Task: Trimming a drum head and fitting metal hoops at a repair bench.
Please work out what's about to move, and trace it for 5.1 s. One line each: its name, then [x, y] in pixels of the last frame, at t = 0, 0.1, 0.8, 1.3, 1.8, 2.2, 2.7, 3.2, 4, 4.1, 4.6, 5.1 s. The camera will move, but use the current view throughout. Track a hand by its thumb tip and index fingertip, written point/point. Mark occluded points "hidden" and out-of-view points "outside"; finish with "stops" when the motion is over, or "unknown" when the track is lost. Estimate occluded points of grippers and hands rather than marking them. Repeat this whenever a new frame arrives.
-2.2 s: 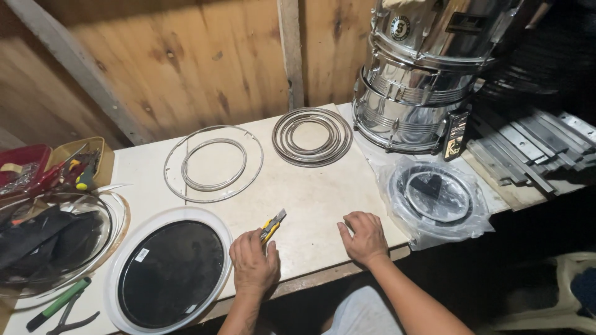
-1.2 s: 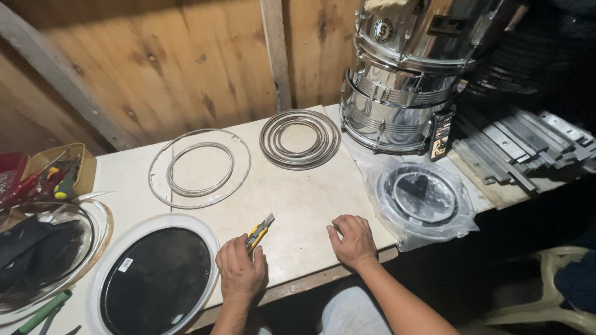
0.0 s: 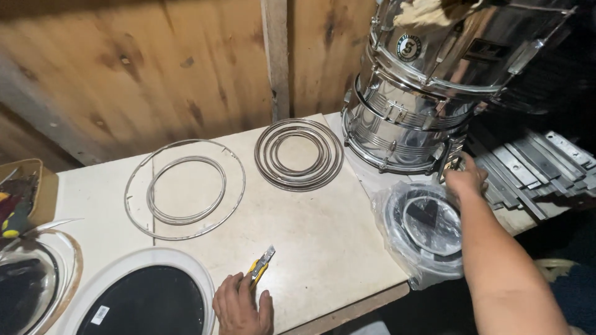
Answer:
left hand: [265, 292]/[249, 275] [265, 292]/[249, 275] [264, 289]/[249, 275] [264, 290]/[250, 276] [265, 290]/[250, 275] [265, 292]/[251, 276] [275, 286]/[258, 265] [228, 274]/[227, 258] [230, 324]/[219, 297] [233, 296]/[244, 297] outside/[278, 318] outside/[244, 317]
right hand: [452, 175]/[463, 152] [450, 179]/[460, 151] [444, 169]/[457, 152] [445, 169]/[458, 151] [446, 167]/[460, 146] [427, 188]/[447, 171] [323, 260]/[321, 252] [298, 251]/[271, 225] [289, 273]/[247, 294] [288, 280]/[256, 323] [291, 268]/[279, 247] [288, 296]/[250, 307]

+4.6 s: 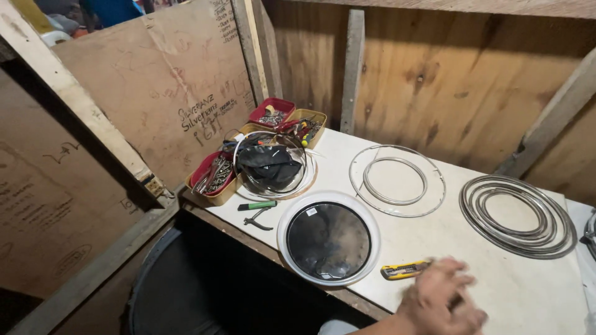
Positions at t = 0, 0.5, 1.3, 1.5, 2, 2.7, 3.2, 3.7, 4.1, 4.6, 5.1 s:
small silver metal ring: [395, 181] [395, 181] [395, 181] [395, 181] [395, 181] [395, 181] [397, 176] [425, 180] [419, 188] [410, 188] [410, 188]
left hand: [471, 311]/[466, 281] [430, 289]/[432, 263] [434, 290]/[430, 277] [426, 286]/[418, 258] [420, 284]/[413, 259] [400, 205]/[403, 197] [398, 193]/[400, 185] [391, 176]/[394, 172] [403, 195]/[409, 192] [403, 220]/[406, 219] [393, 213]/[397, 211]
right hand: [436, 295]/[436, 270] [463, 286]/[424, 270] [477, 302]/[484, 294] [477, 308]/[491, 300] [477, 305]/[490, 303] [473, 305]/[483, 304] stops

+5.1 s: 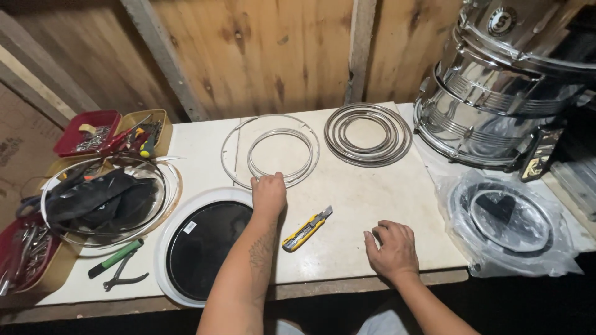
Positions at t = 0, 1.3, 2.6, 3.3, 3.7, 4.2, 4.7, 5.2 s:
large thin metal hoop with drum head scraps: [270, 152] [318, 209] [371, 227] stops
small silver metal ring: [280, 154] [280, 154] [280, 154] [279, 155] [282, 153] [293, 146] stops
small silver metal ring: [280, 157] [280, 157] [280, 157] [276, 158] [281, 156] [293, 147] stops
left hand: [276, 187]/[279, 182] [331, 245]/[330, 244] [218, 302]/[206, 287] [278, 182]/[275, 180] [272, 164]/[261, 164] [236, 204]/[235, 200] [177, 272]/[154, 272] [176, 271]/[167, 269]
right hand: [367, 234]/[373, 233] [404, 215]/[396, 211] [434, 255]/[437, 249] [426, 257]/[423, 248] [425, 261]/[423, 252] [428, 262]/[422, 254] [426, 258]/[420, 254] [422, 268]/[422, 252]

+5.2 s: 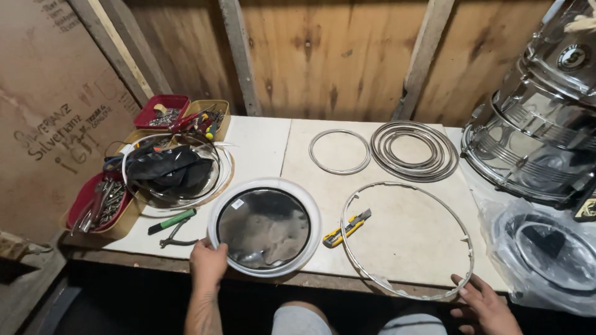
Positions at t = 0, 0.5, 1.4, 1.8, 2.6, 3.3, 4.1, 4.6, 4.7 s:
large thin metal hoop with drum head scraps: [407, 241] [408, 242] [406, 242] [406, 245] [400, 244] [381, 234] stops
black drum head with white rim: [264, 228] [272, 229] [252, 144] [273, 140] stops
yellow utility knife: [346, 229] [346, 229] [346, 229] [346, 229] [302, 225] [252, 217] stops
left hand: [223, 246]/[214, 243] [241, 251]/[204, 244] [226, 167]/[218, 161] [319, 230]/[307, 220] [288, 241]/[285, 230] [274, 223]/[269, 213] [277, 224]/[273, 220] stops
right hand: [461, 289]/[461, 274] [464, 290]/[460, 275] [466, 290]/[460, 277] [466, 291]/[458, 280] [467, 283]/[469, 275] [456, 235]/[459, 234] [446, 239]/[449, 241] stops

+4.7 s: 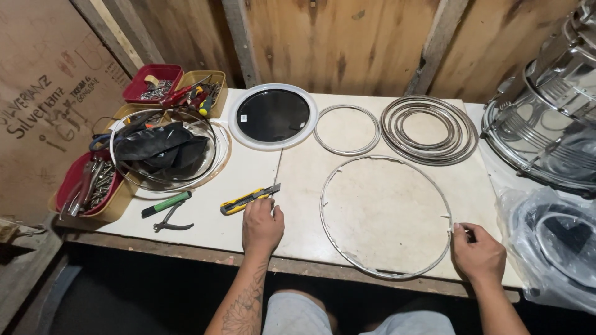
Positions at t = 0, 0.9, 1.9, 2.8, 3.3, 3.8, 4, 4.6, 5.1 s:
left hand: [277, 207]/[273, 202] [275, 209]/[272, 204] [275, 209]/[271, 203] [275, 209]/[272, 204] [275, 210]/[272, 205] [275, 209]/[272, 205] [275, 209]/[272, 205] [315, 211]/[310, 207] [245, 211]/[237, 196]

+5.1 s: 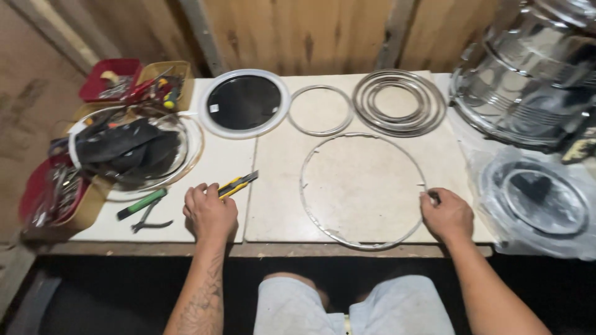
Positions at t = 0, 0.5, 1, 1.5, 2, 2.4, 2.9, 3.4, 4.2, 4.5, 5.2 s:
dark metal nipper pliers: [147, 221] [147, 220] [142, 214] [144, 228] [143, 218] [197, 205] [254, 202] [278, 202] [275, 210] stops
left hand: [225, 202]/[215, 188] [156, 225]/[144, 219] [155, 224]/[138, 218] [141, 243]/[135, 240] [145, 227]/[147, 222] [185, 217]/[194, 222] [253, 213]/[260, 206] [281, 208]/[287, 208] [279, 220]/[283, 218] [277, 221]/[281, 221] [263, 198]/[278, 219]

